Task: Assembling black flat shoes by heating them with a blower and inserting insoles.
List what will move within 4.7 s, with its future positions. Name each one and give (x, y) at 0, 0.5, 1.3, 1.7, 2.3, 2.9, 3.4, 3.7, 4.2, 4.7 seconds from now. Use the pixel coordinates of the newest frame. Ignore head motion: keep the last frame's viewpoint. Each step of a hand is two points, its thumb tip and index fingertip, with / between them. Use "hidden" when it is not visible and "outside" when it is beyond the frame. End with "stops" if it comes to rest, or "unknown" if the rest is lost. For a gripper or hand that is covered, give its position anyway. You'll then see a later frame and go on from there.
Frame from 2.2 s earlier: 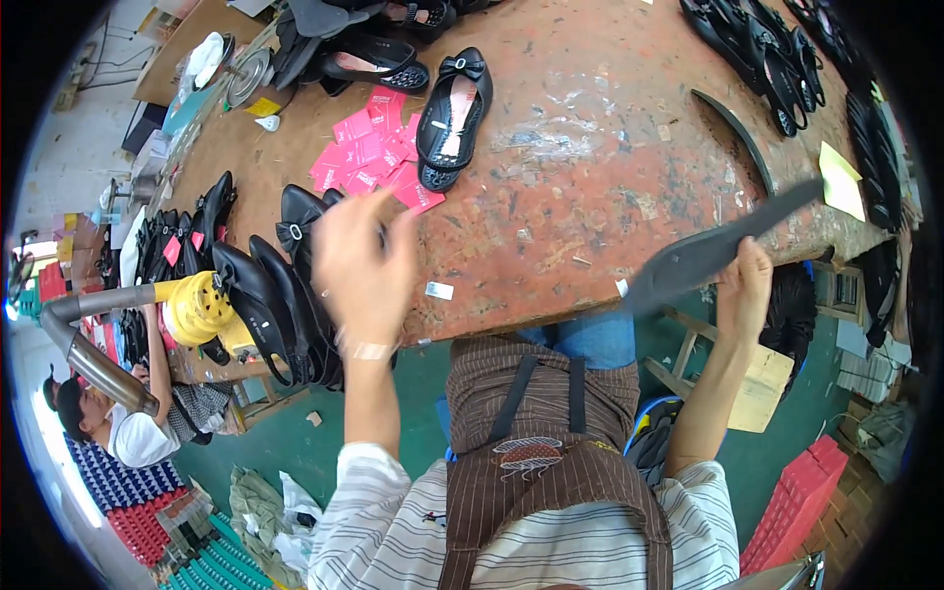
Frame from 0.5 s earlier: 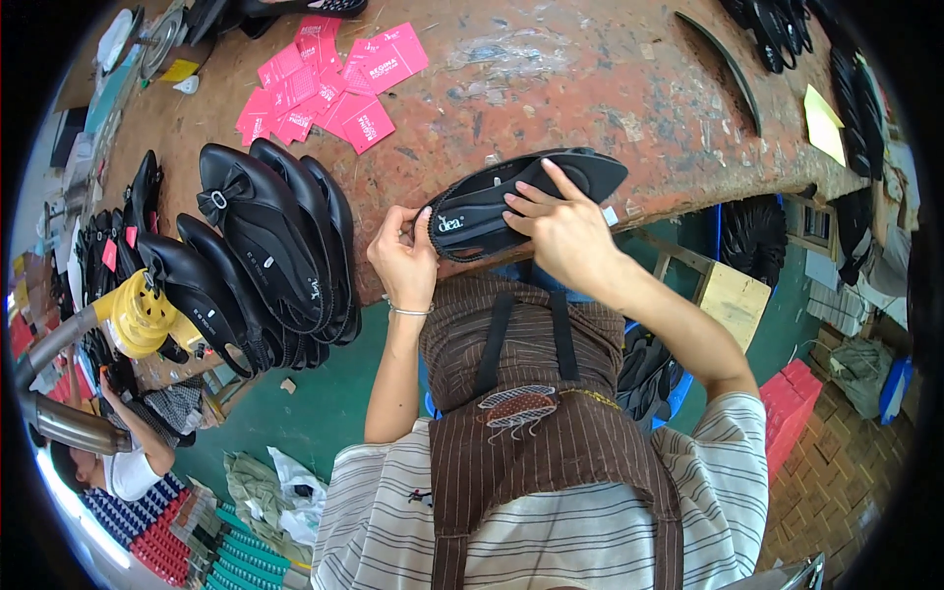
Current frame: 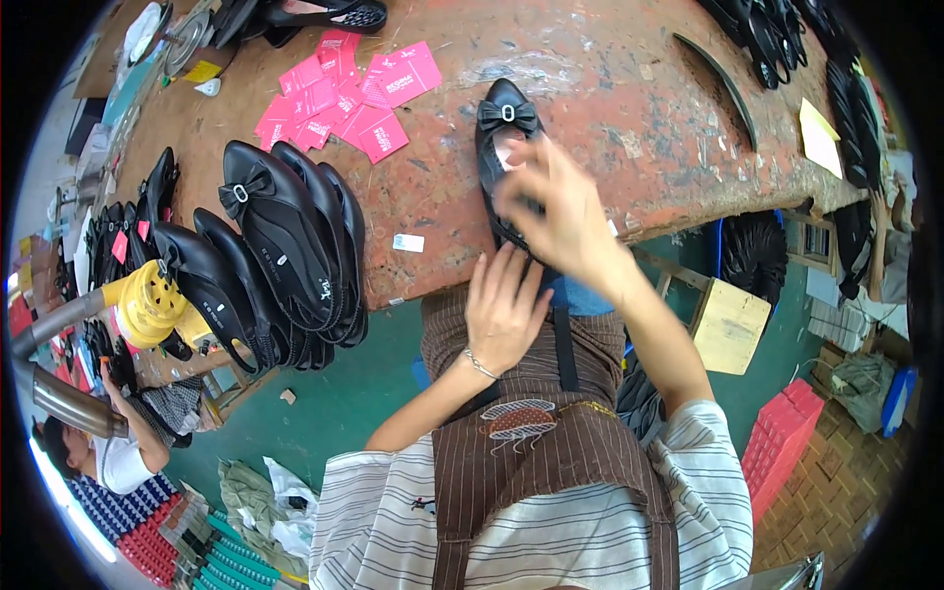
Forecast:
black flat shoe with bow and buckle: (507, 159) (511, 159) (511, 151) (522, 148) (406, 111) (327, 195) (418, 179) (334, 509) (267, 424) (208, 400)
black insole with white logo: (515, 221) (512, 207) (511, 158) (477, 149) (410, 135) (352, 213) hidden hidden hidden hidden
stack of nested black flat shoes: (299, 239) (299, 239) (299, 239) (299, 239) (299, 239) (345, 230) (344, 229) (312, 506) (261, 455) (201, 438)
left hand: (539, 289)/(530, 264) (532, 290)/(534, 256) (532, 281)/(540, 257) (545, 278)/(549, 238) (338, 361)/(331, 341) (338, 309)/(374, 290) (301, 342)/(307, 272) (273, 433)/(266, 392) (261, 467)/(256, 422) (185, 466)/(179, 430)
right hand: (514, 199)/(500, 170) (519, 220)/(500, 173) (501, 181)/(503, 150) (516, 150)/(519, 146) (426, 127)/(433, 102) (385, 244)/(372, 206) (431, 260)/(403, 231) (294, 426)/(263, 443) (273, 417)/(273, 378) (255, 369)/(253, 377)

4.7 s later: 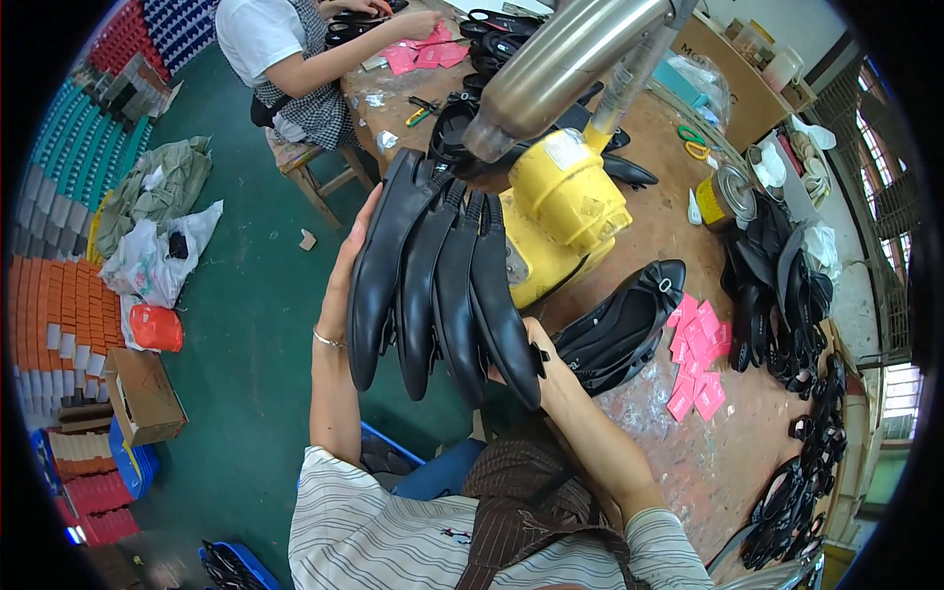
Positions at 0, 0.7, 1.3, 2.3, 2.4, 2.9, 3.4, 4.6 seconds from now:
black flat shoe with bow and buckle: (501, 302) (424, 310) (360, 274) hidden hidden hidden hidden hidden
stack of nested black flat shoes: (440, 280) (421, 310) (407, 278) (474, 122) (483, 126) (453, 96) stops
stack of nested black flat shoes: (617, 327) (617, 327) (617, 327) (617, 327) (617, 327) (618, 335) (623, 373) (487, 306)
left hand: (357, 218)/(387, 191) (365, 307)/(376, 269) (402, 227)/(426, 215) (402, 119)/(414, 117) (439, 149)/(441, 141) (535, 339)/(535, 335) (541, 355)/(552, 345) (409, 257)/(433, 235)
right hand: (496, 328)/(476, 316) (453, 327)/(464, 281) (631, 395)/(623, 383) (611, 426)/(613, 414) (611, 427)/(615, 415) (611, 368)/(622, 365) (588, 410)/(613, 377) (524, 355)/(507, 317)

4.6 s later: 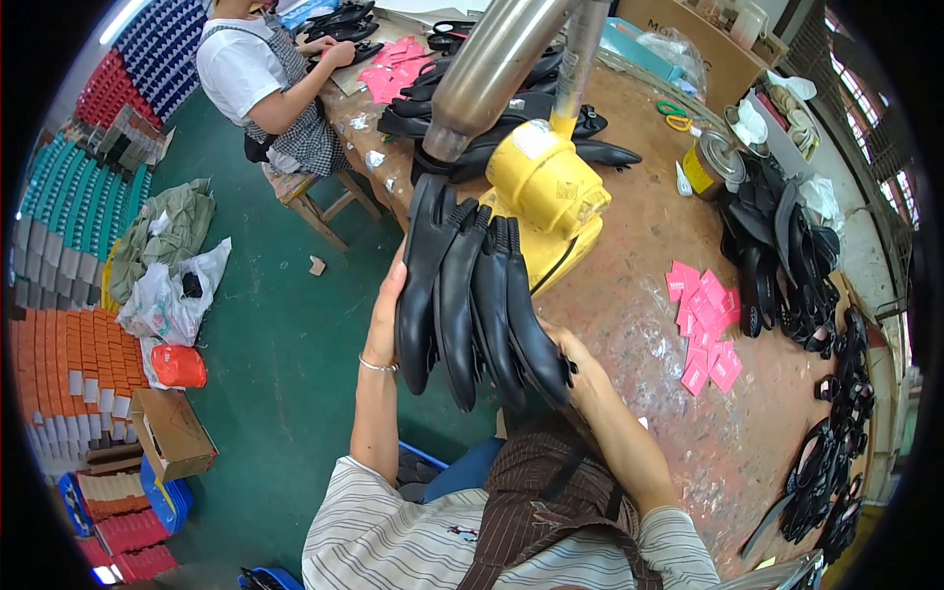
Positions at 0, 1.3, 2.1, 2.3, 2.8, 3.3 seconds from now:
stack of nested black flat shoes: (475, 298) (437, 258) (417, 279) (407, 265) (364, 259) (366, 116)
left hand: (398, 262)/(421, 240) (352, 248)/(364, 225) (405, 241)/(415, 227) (387, 220)/(406, 213) (348, 217)/(380, 213) (333, 103)/(360, 119)
right hand: (525, 344)/(506, 311) (502, 285)/(477, 257) (607, 360)/(604, 343) (626, 399)/(640, 375) unknown

